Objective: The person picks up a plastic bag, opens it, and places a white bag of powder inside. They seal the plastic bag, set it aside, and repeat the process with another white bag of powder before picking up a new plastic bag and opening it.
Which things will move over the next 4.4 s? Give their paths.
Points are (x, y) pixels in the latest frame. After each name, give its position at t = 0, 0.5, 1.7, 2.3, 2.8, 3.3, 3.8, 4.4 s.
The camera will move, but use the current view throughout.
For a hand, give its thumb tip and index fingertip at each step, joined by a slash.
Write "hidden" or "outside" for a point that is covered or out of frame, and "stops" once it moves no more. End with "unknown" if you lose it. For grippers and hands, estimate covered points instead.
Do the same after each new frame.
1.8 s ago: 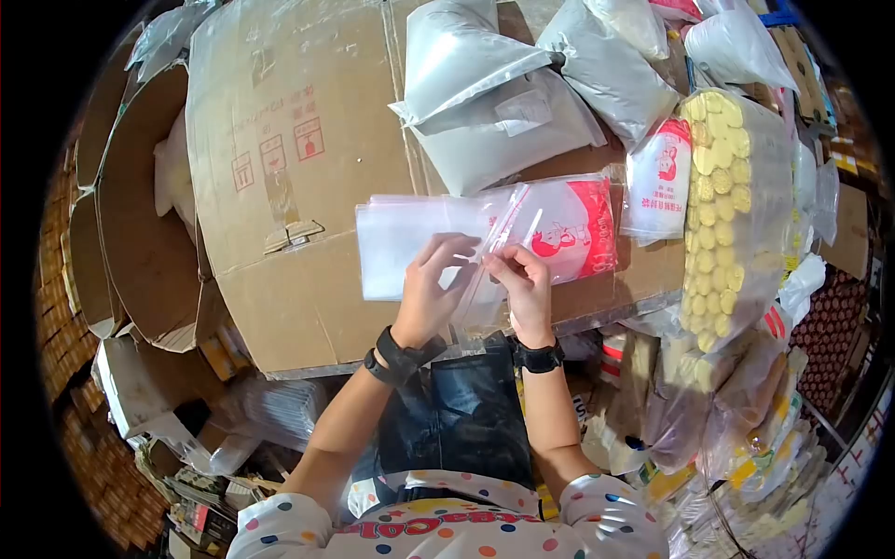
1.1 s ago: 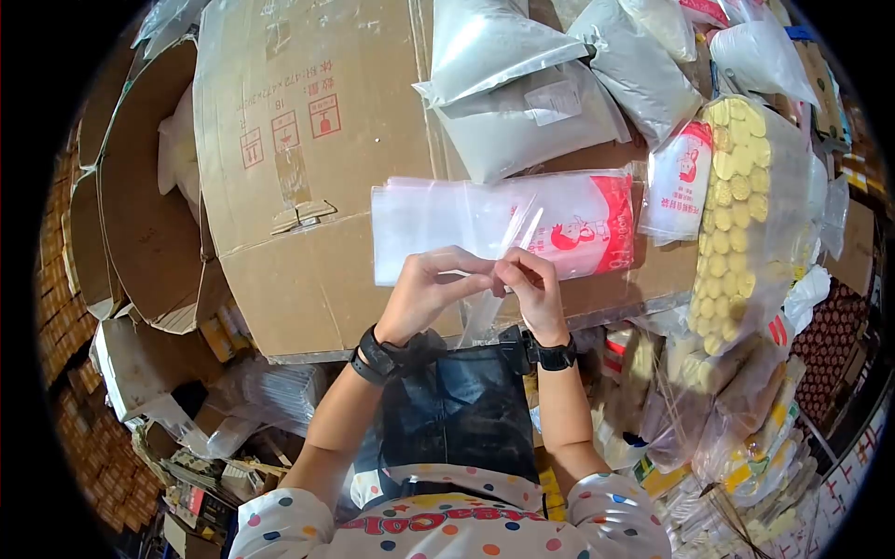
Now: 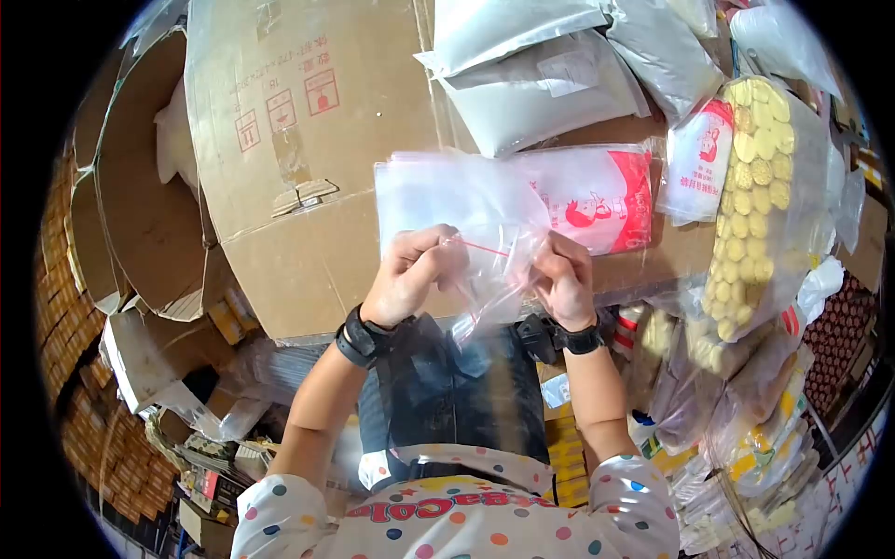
clear plastic zip bag: (492, 277) (314, 230) (233, 204) (227, 224) (226, 223) (219, 229) (227, 224) (223, 218)
white bag of powder: (501, 25) (501, 25) (347, 118) (331, 186) (317, 188) (335, 180) (299, 193) (300, 193)
left hand: (447, 256)/(456, 266) (259, 250)/(254, 233) (285, 238)/(290, 210) (285, 228)/(274, 194) (277, 235)/(261, 206) (280, 256)/(257, 235) (287, 247)/(271, 234) (272, 221)/(251, 194)
right hand: (542, 246)/(532, 277) (448, 286)/(461, 251) (426, 146)/(384, 125) (354, 182)/(290, 164) (315, 271)/(271, 258) (330, 241)/(293, 231) (303, 206)/(247, 174) (301, 204)/(255, 180)

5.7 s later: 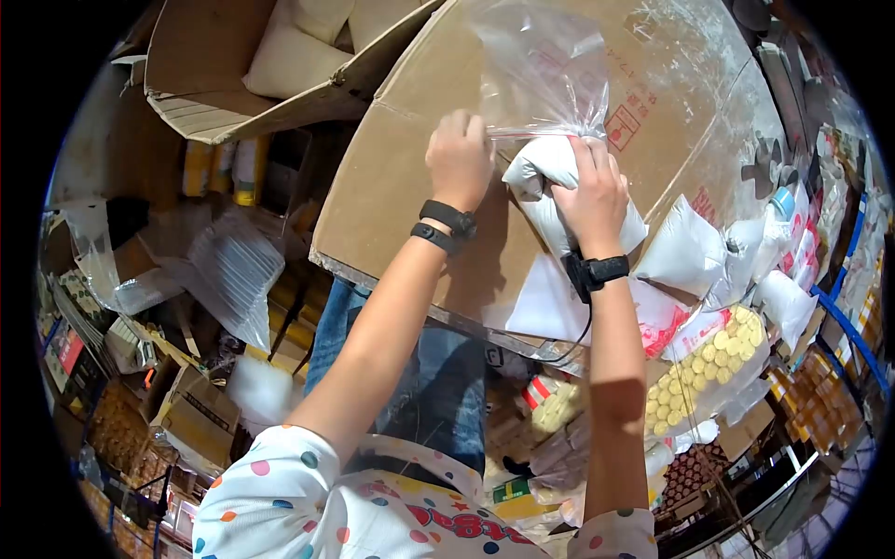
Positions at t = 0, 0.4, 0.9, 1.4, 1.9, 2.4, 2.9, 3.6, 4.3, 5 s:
clear plastic zip bag: (543, 73) (548, 76) (542, 82) (540, 74) (555, 83) (547, 104) (571, 104) (551, 133) (574, 160) (524, 243)
white bag of powder: (566, 200) (575, 205) (576, 203) (579, 206) (579, 210) (591, 214) (582, 219) (565, 238) (556, 256) (523, 294)
left hand: (488, 135)/(480, 130) (514, 172)/(516, 164) (524, 173)/(519, 159) (529, 163)/(523, 152) (522, 158)/(525, 161) (549, 199)/(538, 204) (528, 181)/(520, 185) (520, 243)/(518, 227) (526, 227)/(530, 234) (486, 305)/(483, 297)
right hand: (560, 181)/(571, 138) (565, 167)/(594, 138) (561, 163)/(609, 137) (599, 139)/(607, 107) (611, 147)/(592, 154) (626, 171)/(632, 153) (624, 183)/(620, 164) (608, 219)/(610, 216) (589, 255)/(574, 251) (568, 328)/(571, 310)

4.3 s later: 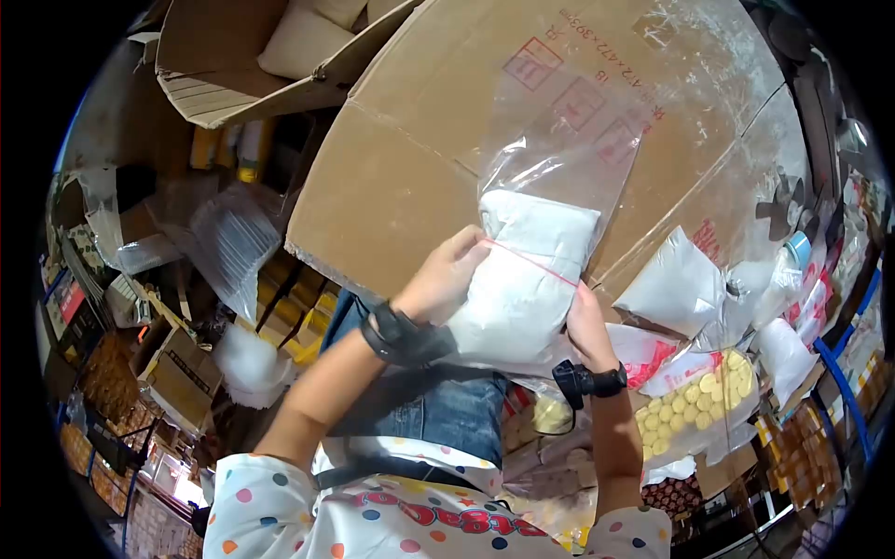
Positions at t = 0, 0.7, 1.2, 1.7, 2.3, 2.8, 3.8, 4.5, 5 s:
clear plastic zip bag: (557, 175) (475, 262) (430, 335) (389, 325) (398, 350) (399, 334) (398, 333) (378, 297) (374, 365)
white bag of powder: (522, 277) (467, 315) (435, 315) (386, 309) (392, 343) (399, 334) (393, 331) (378, 297) (372, 364)
left hand: (488, 243)/(493, 251) (415, 325)/(419, 315) (329, 315)/(316, 314) (331, 369)/(348, 373) (311, 335)/(318, 327) (330, 308)/(334, 292) (397, 352)/(447, 349) (295, 253)/(297, 244) (302, 365)/(313, 356)
right hand: (562, 279)/(548, 271) (517, 356)/(526, 337) (527, 408)/(512, 412) (471, 357)/(491, 354) (484, 388)/(494, 382) (424, 393)/(429, 386) (461, 407)/(474, 405) (359, 320)/(365, 310) (412, 396)/(412, 387)

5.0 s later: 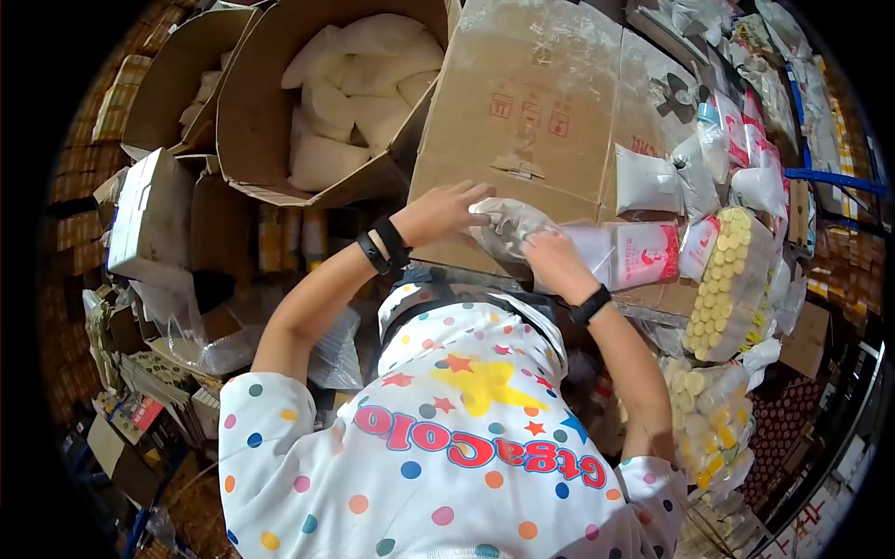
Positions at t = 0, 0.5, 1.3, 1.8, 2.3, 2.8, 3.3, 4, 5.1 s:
clear plastic zip bag: (510, 229) (525, 238) (534, 242) (522, 231) (521, 223) (504, 227) stops
white bag of powder: (509, 229) (517, 235) (530, 241) (518, 232) (510, 224) (493, 230) (484, 232) (482, 233) (497, 230)
left hand: (476, 236)/(483, 220) (454, 225)/(467, 222) (492, 255)/(491, 250) (477, 220)/(477, 212) (476, 217)/(482, 210) (477, 205)/(479, 198) (468, 212)/(466, 205) (470, 209)/(467, 206) (473, 211)/(474, 208)
right hand: (534, 258)/(531, 257) (588, 270)/(589, 265) (582, 264)/(582, 257) (571, 252)/(573, 240) (483, 247)/(481, 222) (492, 221)/(500, 199) (483, 219)/(482, 211) (481, 211)/(481, 210) (524, 229)/(526, 228)

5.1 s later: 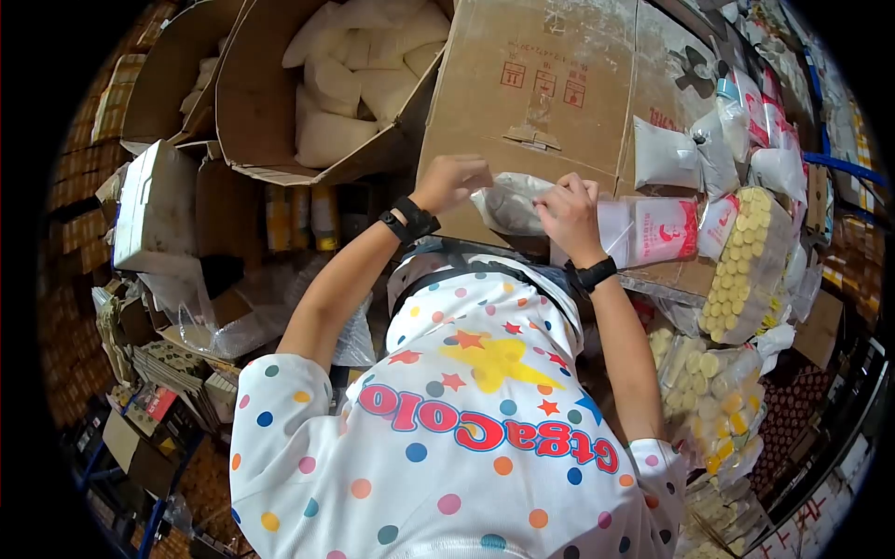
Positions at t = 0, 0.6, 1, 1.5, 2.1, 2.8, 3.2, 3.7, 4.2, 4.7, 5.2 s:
clear plastic zip bag: (515, 204) (532, 204) (530, 202) (536, 206) (543, 209) (540, 209) (544, 216) (546, 220) stops
white bag of powder: (512, 205) (527, 205) (528, 206) (530, 212) (538, 213) (534, 213) (536, 222) stops
left hand: (485, 185)/(487, 181) (490, 191)/(500, 160) (519, 222)/(538, 178) (531, 201)/(535, 193) (531, 197)/(534, 197) (526, 201)/(533, 191) (568, 210)/(577, 199) (587, 216)/(583, 206) (586, 214)/(586, 213) (582, 220)/(580, 214) (573, 225)/(567, 226)
right hand: (540, 204)/(542, 203) (572, 238)/(600, 190) (531, 222)/(544, 185) (537, 208)/(541, 189) (588, 217)/(594, 208) (589, 221)/(593, 210) (592, 224)/(596, 212) (595, 229)/(600, 219) (595, 231)/(602, 219) (586, 229)/(597, 221) (583, 225)/(581, 219)

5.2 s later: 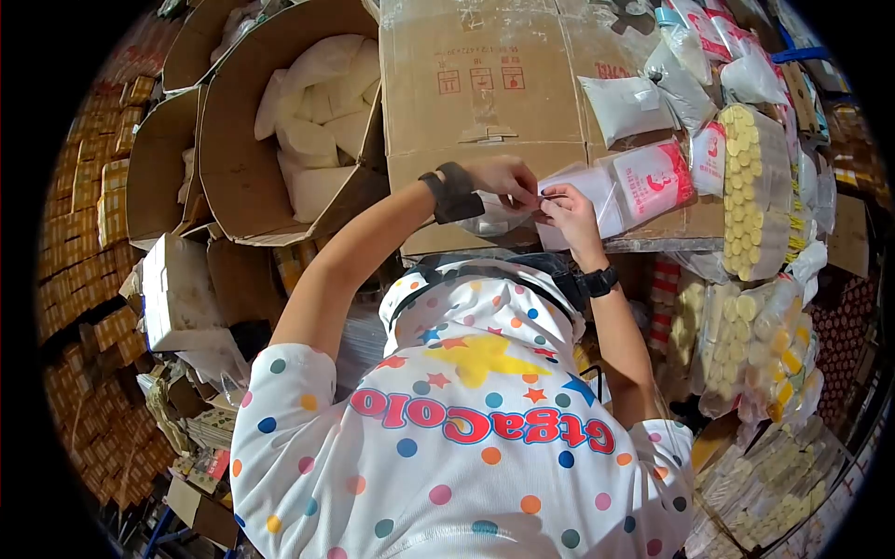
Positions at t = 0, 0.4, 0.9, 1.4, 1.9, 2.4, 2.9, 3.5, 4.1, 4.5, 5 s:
clear plastic zip bag: (501, 212) (500, 216) (502, 215) (504, 216) (504, 216) (500, 213) (494, 212) (504, 209) (496, 204) (492, 200) (452, 97)
white bag of powder: (496, 218) (495, 224) (497, 220) (498, 222) (499, 222) (496, 218) (491, 216) (495, 216) (488, 210) (489, 206) (449, 110)
left hand: (532, 204)/(528, 207) (530, 210)/(524, 201) (536, 204)/(532, 196) (537, 201)/(530, 188) (536, 202)/(534, 191) (515, 199)/(503, 191) (506, 189)/(507, 184) (506, 187)/(509, 185) (464, 188)/(465, 180) (455, 180)/(466, 178) (405, 60)/(415, 68)
right hand: (543, 201)/(541, 196) (547, 212)/(544, 190) (545, 195)/(551, 183) (546, 194)/(551, 177) (540, 198)/(547, 186) (532, 204)/(518, 186) (529, 194)/(528, 181) (549, 196)/(552, 190) (550, 200)/(558, 197) (529, 185)/(523, 186) (517, 58)/(514, 59)

